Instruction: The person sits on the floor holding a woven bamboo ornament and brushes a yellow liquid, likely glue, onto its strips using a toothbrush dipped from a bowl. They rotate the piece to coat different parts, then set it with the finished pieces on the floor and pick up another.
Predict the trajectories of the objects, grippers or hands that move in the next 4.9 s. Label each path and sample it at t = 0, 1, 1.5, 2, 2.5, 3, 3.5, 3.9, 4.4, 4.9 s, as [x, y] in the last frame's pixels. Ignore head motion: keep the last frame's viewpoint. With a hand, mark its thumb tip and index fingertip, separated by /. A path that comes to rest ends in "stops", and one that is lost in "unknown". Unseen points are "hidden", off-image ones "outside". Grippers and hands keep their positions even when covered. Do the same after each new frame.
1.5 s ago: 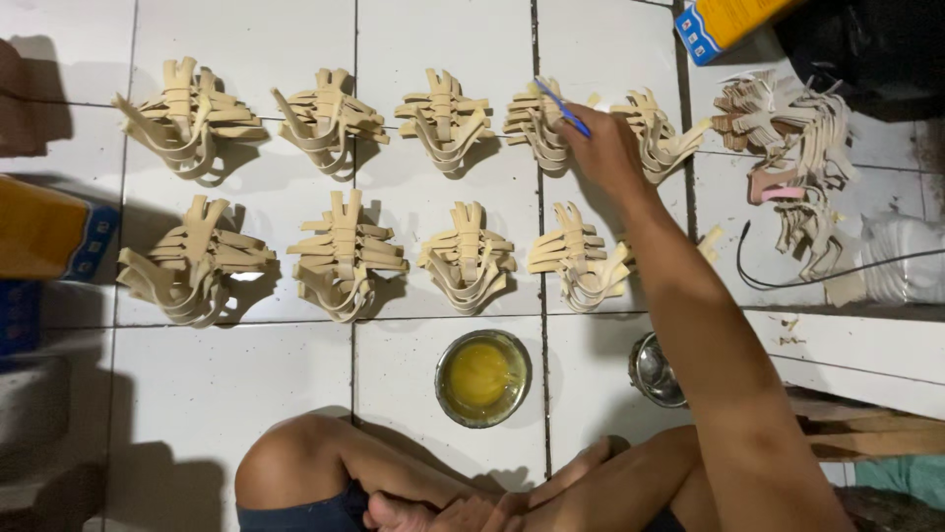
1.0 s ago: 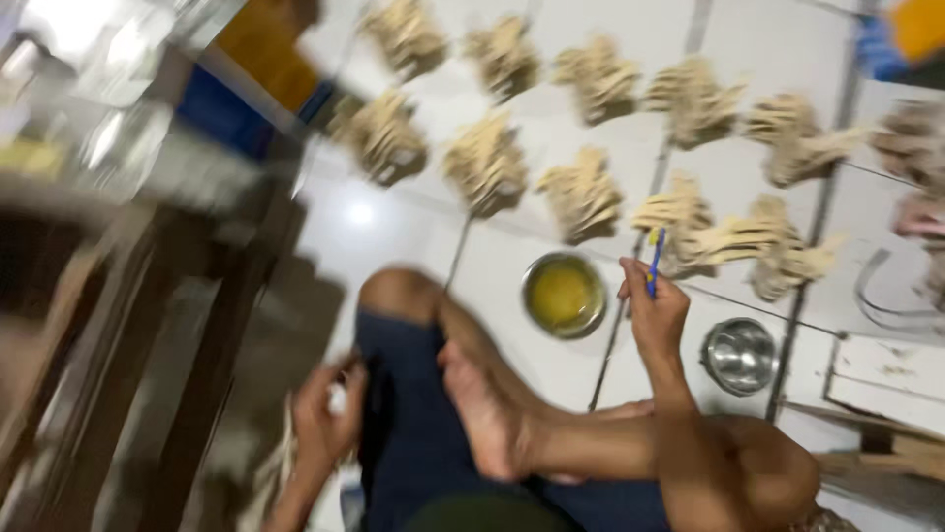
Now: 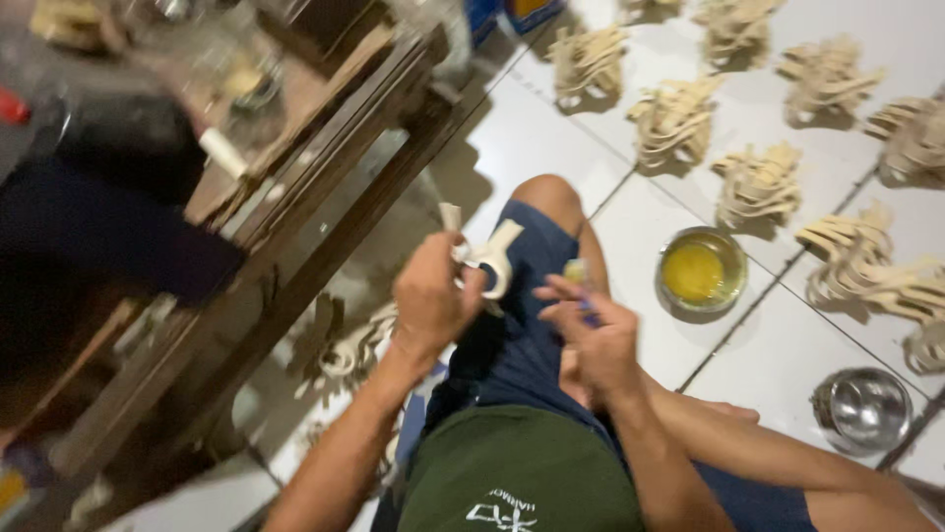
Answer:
blue toothbrush: [583, 296] [742, 325] [796, 360] [812, 338] [799, 343] [802, 333] [879, 401] [904, 397] [802, 383] [775, 358]
beige woven strap piece: [487, 263] [726, 329] [698, 359] [736, 331] [732, 350] [665, 369] [717, 302] [690, 339] [686, 398] [675, 372]
left hand: [469, 265]/[460, 240] [720, 301]/[719, 307] [687, 260]/[691, 266] [728, 307]/[733, 301] [717, 333]/[724, 320] [704, 303]/[710, 261] [700, 299]/[719, 272] [697, 310]/[711, 284] [721, 357]/[731, 353] [713, 299]/[711, 308]
right hand: [557, 305]/[554, 283] [725, 330]/[749, 322] [732, 357]/[741, 347] [740, 330]/[806, 311] [726, 344]/[818, 314] [744, 342]/[739, 324] [805, 361]/[825, 345] [810, 372]/[828, 352] [733, 359]/[753, 363] [770, 391]/[775, 354]

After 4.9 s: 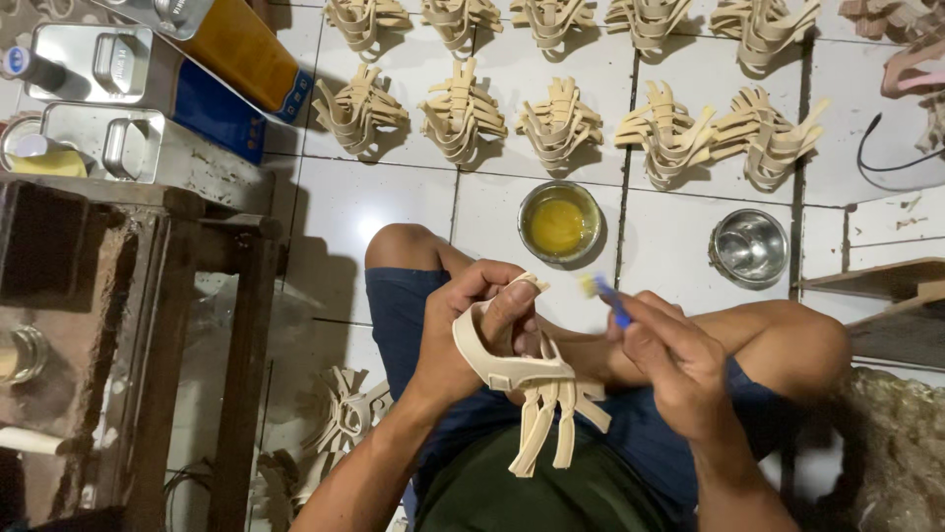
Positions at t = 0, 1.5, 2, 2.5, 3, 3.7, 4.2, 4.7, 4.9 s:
blue toothbrush: [611, 300] [626, 276] [624, 291] [656, 272] [678, 273] [625, 319] [691, 296] [654, 280] [657, 286]
beige woven strap piece: [534, 372] [540, 330] [532, 339] [549, 329] [565, 316] [564, 334] [531, 310] [555, 329] [556, 328]
left hand: [524, 288]/[533, 292] [540, 273]/[553, 262] [540, 282]/[554, 269] [555, 324]/[552, 295] [565, 316]/[563, 310] [554, 338]/[577, 328] [537, 306]/[538, 298] [560, 323]/[562, 323] [562, 318]/[559, 316]
right hand: [624, 332]/[609, 296] [648, 300]/[646, 273] [641, 308]/[634, 283] [622, 308]/[615, 299] [624, 296]/[625, 291] [591, 340]/[592, 344] [641, 318]/[650, 288] [611, 318]/[608, 304] [613, 313]/[615, 309]

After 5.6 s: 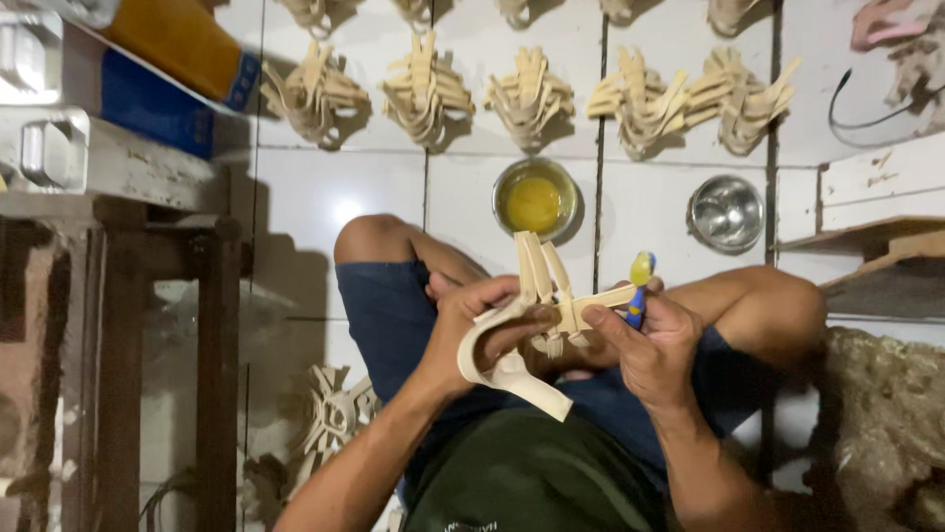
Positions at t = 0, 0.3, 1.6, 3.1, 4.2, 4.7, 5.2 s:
blue toothbrush: [639, 290] [606, 282] [595, 291] [646, 288] [617, 277] [597, 271] [611, 276]
beige woven strap piece: [537, 321] [544, 365] [525, 344] [518, 324] [523, 338] [496, 336] [488, 319]
left hand: [546, 323]/[550, 300] [563, 369]/[577, 338] [526, 344]/[542, 304] [538, 315]/[536, 289] [527, 334]/[544, 311] [507, 333]/[524, 283] [499, 318]/[523, 273]
right hand: [593, 306]/[599, 296] [580, 320]/[584, 311] [629, 317]/[616, 282] [633, 323]/[608, 289] [578, 299]/[582, 291] [606, 280]/[595, 256] [626, 289]/[613, 261]

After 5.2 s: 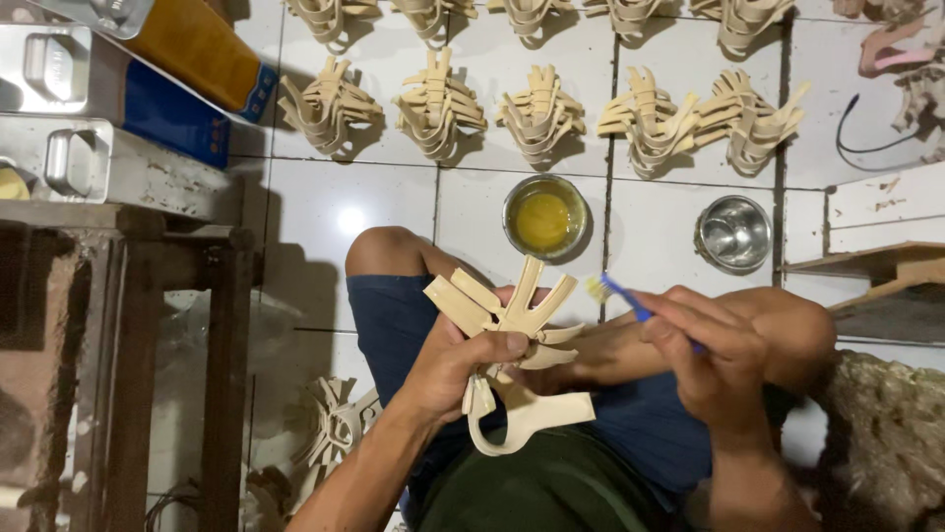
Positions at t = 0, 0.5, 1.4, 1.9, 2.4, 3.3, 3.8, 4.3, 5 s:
blue toothbrush: [635, 303] [614, 260] [661, 251] [636, 280] [649, 273] [681, 220] [592, 258] [546, 216] [829, 195]
beige woven strap piece: [509, 343] [505, 340] [505, 320] [517, 327] [455, 277] [452, 247] [457, 257] [415, 269] [472, 187]
left hand: [523, 344]/[545, 297] [512, 324]/[534, 293] [497, 295]/[516, 258] [527, 317]/[542, 289] [489, 267]/[501, 238] [481, 230]/[503, 196] [483, 233]/[503, 201] [460, 277]/[469, 261] [546, 212]/[533, 196]
right hand: [650, 317]/[637, 288] [636, 293]/[629, 266] [676, 286]/[666, 256] [608, 327]/[605, 310] [663, 290]/[639, 253] [685, 265]/[686, 230] [604, 277]/[604, 248] [557, 219]/[560, 226] [823, 253]/[825, 220]

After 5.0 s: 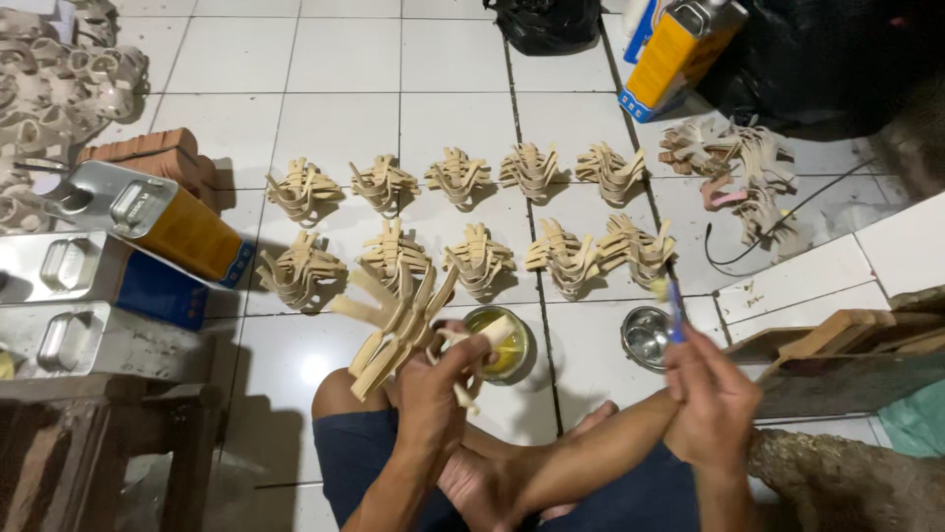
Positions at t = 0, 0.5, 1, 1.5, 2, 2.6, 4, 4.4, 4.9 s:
blue toothbrush: [675, 307] [539, 343] [554, 350] [520, 443] [509, 420] [480, 168] [526, 337] [533, 348] [424, 410]
beige woven strap piece: [418, 328] [408, 343] [418, 342] [476, 369] [476, 355] [487, 159] [519, 179] stops
beige woven strap piece: hidden hidden hidden hidden hidden hidden outside outside [368, 409]
left hand: [475, 341]/[465, 330] [474, 343]/[462, 338] [484, 356]/[466, 334] [491, 360]/[508, 372] [466, 351]/[490, 352] [379, 342]/[375, 332] outside outside [361, 418]/[347, 402]
right hand: [684, 349]/[680, 325] [562, 366]/[553, 343] [574, 368]/[568, 344] [513, 443]/[511, 405] [509, 419]/[504, 399] [471, 174]/[467, 172] [507, 344]/[503, 350] [514, 350]/[517, 367] [405, 432]/[406, 418]

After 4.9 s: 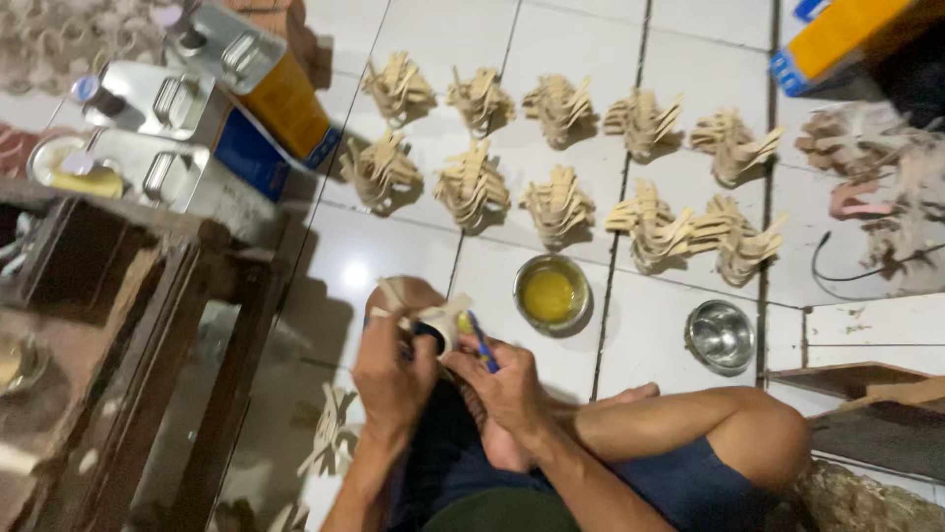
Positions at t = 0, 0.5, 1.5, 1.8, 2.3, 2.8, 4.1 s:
blue toothbrush: [480, 343] [547, 292] [622, 337] [609, 313] [598, 328] [632, 310] [704, 321]
beige woven strap piece: [428, 325] [506, 374] [564, 333] [561, 327] [573, 357] [545, 377] [574, 334]
left hand: [418, 332]/[408, 312] [481, 340]/[491, 336] [514, 290]/[525, 277] [534, 315]/[542, 298] [534, 334]/[542, 315] [533, 340]/[518, 272] [542, 346]/[551, 323]
right hand: [457, 358]/[459, 345] [529, 332]/[518, 315] [568, 350]/[586, 317] [561, 329]/[597, 277] [558, 347]/[599, 283] [586, 336]/[584, 319] [628, 326]/[634, 325]

